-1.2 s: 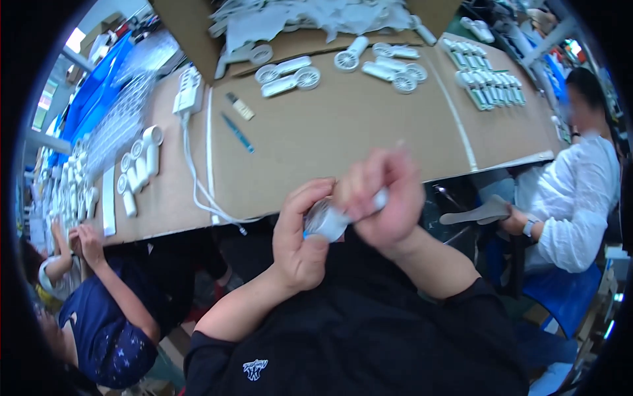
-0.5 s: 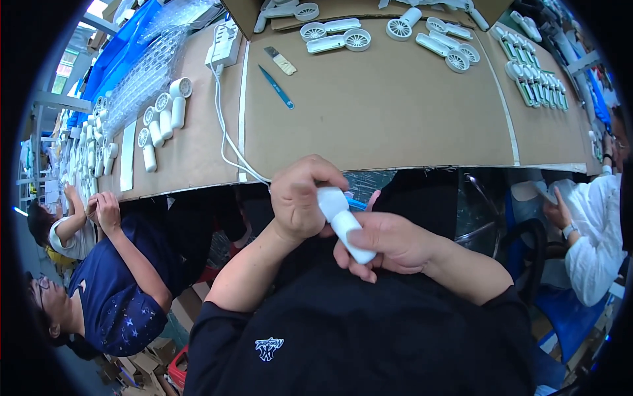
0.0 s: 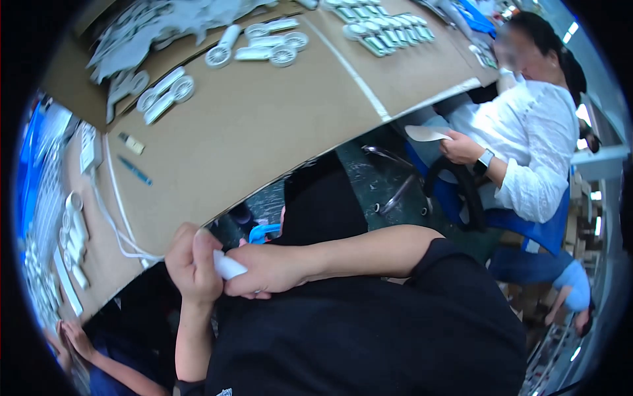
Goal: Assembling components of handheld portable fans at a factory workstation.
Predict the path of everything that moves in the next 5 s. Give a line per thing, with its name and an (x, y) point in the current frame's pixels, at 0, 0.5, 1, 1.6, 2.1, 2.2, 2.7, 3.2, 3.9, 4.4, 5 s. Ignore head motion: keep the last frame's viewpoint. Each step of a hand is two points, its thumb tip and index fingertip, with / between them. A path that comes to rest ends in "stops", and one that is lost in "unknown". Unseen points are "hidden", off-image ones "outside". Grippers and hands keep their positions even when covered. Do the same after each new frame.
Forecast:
white handheld fan: (232, 268) (234, 262) (244, 266) (246, 263) (240, 261) (239, 260) (242, 259) (216, 229) (168, 227) (170, 237) (171, 235)
blue tweezers: (136, 170) (136, 170) (136, 170) (136, 170) (136, 170) (136, 170) (136, 170) (136, 170) (136, 170) (134, 165) (153, 123)
left hand: (204, 234)/(217, 252) (207, 235)/(225, 245) (220, 242)/(241, 252) (191, 228)/(237, 225) (183, 227)/(237, 229) (183, 229)/(238, 230) (183, 228)/(238, 229) (178, 224)/(185, 201) (137, 202)/(147, 190) (141, 212)/(152, 201) (144, 210)/(155, 201)
right hand: (231, 288)/(240, 289) (235, 289)/(241, 288) (245, 292)/(241, 289) (254, 278)/(254, 287) (243, 269)/(240, 273) (242, 271)/(240, 274) (246, 270)/(233, 267) (234, 247)/(221, 216) (180, 174)/(175, 160) (158, 165)/(158, 154) (181, 131)/(177, 131)

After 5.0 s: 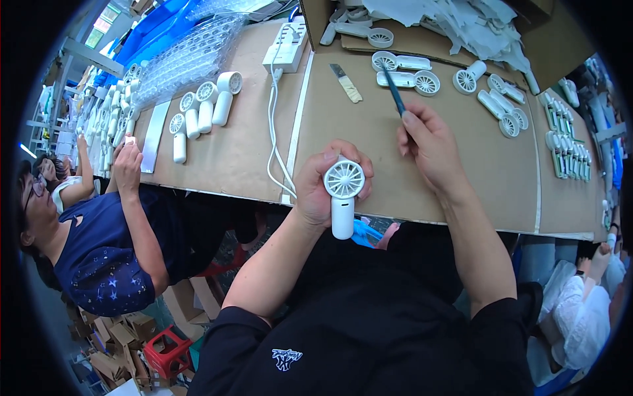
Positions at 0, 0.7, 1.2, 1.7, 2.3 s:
blue tweezers: (394, 91) (453, 158) (461, 148) (413, 208) (401, 215)
right hand: (405, 117)/(397, 111) (449, 165)/(445, 153) (444, 153)/(441, 149) (385, 209)/(384, 200) (374, 214)/(371, 208)

